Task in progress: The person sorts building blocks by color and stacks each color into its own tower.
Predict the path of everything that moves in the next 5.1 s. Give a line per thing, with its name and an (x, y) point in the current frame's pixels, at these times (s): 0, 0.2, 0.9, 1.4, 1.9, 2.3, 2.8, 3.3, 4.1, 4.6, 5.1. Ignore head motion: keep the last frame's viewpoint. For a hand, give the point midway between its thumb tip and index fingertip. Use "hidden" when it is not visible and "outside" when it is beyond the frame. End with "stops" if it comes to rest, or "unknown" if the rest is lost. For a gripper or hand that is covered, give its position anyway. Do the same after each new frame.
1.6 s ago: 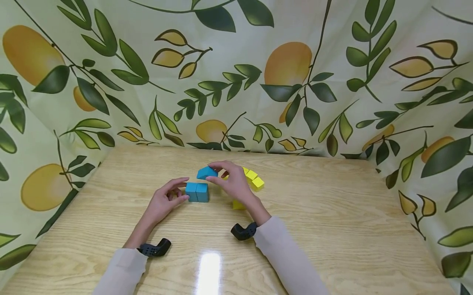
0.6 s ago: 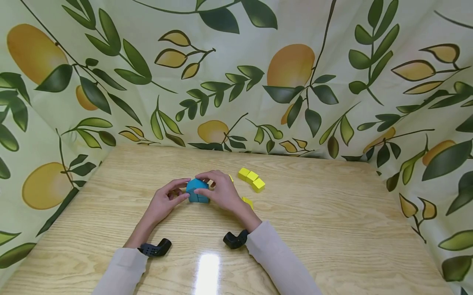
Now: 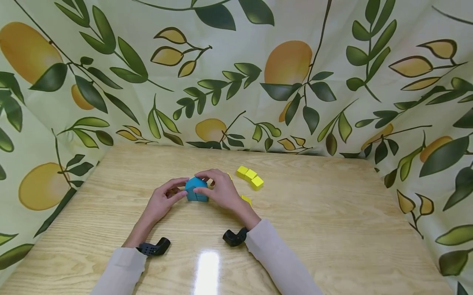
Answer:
yellow cube: (256, 183) (256, 183) (256, 183) (256, 183) (256, 183) (256, 183) (256, 183) (258, 182) (260, 186) (252, 202) (245, 210)
left hand: (187, 187) (188, 186) (187, 186) (187, 187) (180, 189) (198, 205) (224, 214) (245, 212) (246, 205) (244, 205) (244, 212)
right hand: (195, 185) (195, 184) (195, 184) (195, 183) (218, 182) (246, 184) (260, 182) (259, 183) (262, 189) (255, 205) (248, 213)

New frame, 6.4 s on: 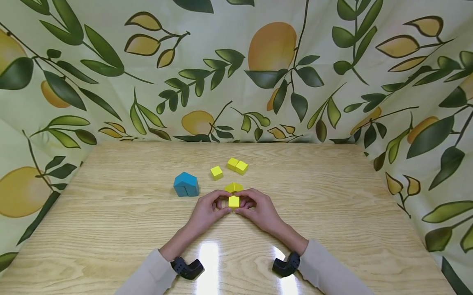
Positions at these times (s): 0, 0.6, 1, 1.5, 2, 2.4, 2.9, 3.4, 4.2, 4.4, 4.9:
yellow cube: (242, 167) (242, 167) (242, 167) (241, 167) (242, 166) (245, 167) (247, 174) (249, 187) (247, 202) stops
right hand: (236, 205) (253, 176) (250, 165) (245, 167) (247, 167) (249, 168) (252, 176) (254, 189) (251, 205) stops

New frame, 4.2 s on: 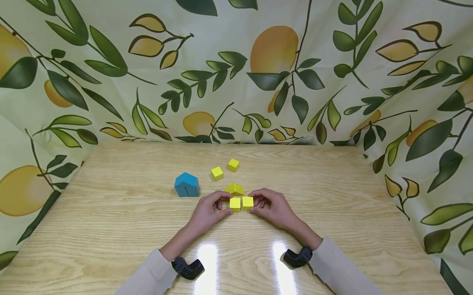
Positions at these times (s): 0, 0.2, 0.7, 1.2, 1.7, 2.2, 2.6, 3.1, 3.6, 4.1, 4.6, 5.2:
yellow cube: (234, 165) (234, 165) (234, 165) (234, 165) (234, 165) (234, 165) (234, 165) (234, 165) (234, 165) (233, 165) (236, 167) (243, 167)
right hand: (251, 206) (251, 207) (249, 208) (250, 207) (254, 196) (255, 182) (250, 176) (245, 169) (236, 167) (235, 166) (238, 168) (244, 168)

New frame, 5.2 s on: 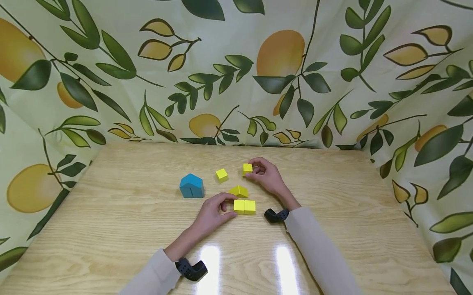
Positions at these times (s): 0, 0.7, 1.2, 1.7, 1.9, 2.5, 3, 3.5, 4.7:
yellow cube: (248, 170) (262, 189) (246, 198) (239, 201) stops
right hand: (249, 170) (265, 190) (249, 200) (242, 204) (241, 205) (243, 203) (243, 203) (243, 202) (245, 199)

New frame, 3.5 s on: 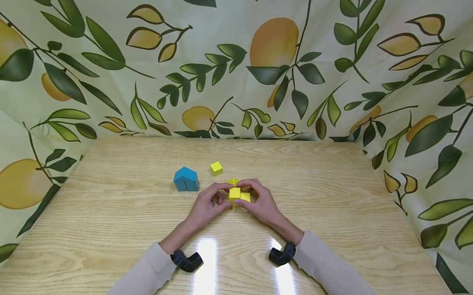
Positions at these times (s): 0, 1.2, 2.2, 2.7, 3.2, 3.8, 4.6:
right hand: (238, 195) (239, 192) (239, 193) (246, 185) (246, 186) (245, 177) (225, 161)

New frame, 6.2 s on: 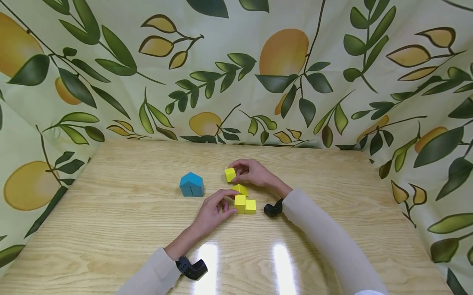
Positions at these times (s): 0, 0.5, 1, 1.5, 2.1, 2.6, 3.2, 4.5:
yellow cube: (230, 175) (242, 178) (255, 190) (254, 199) stops
right hand: (233, 175) (246, 179) (258, 191) (257, 201) (255, 205) (254, 205) (254, 204) (261, 189)

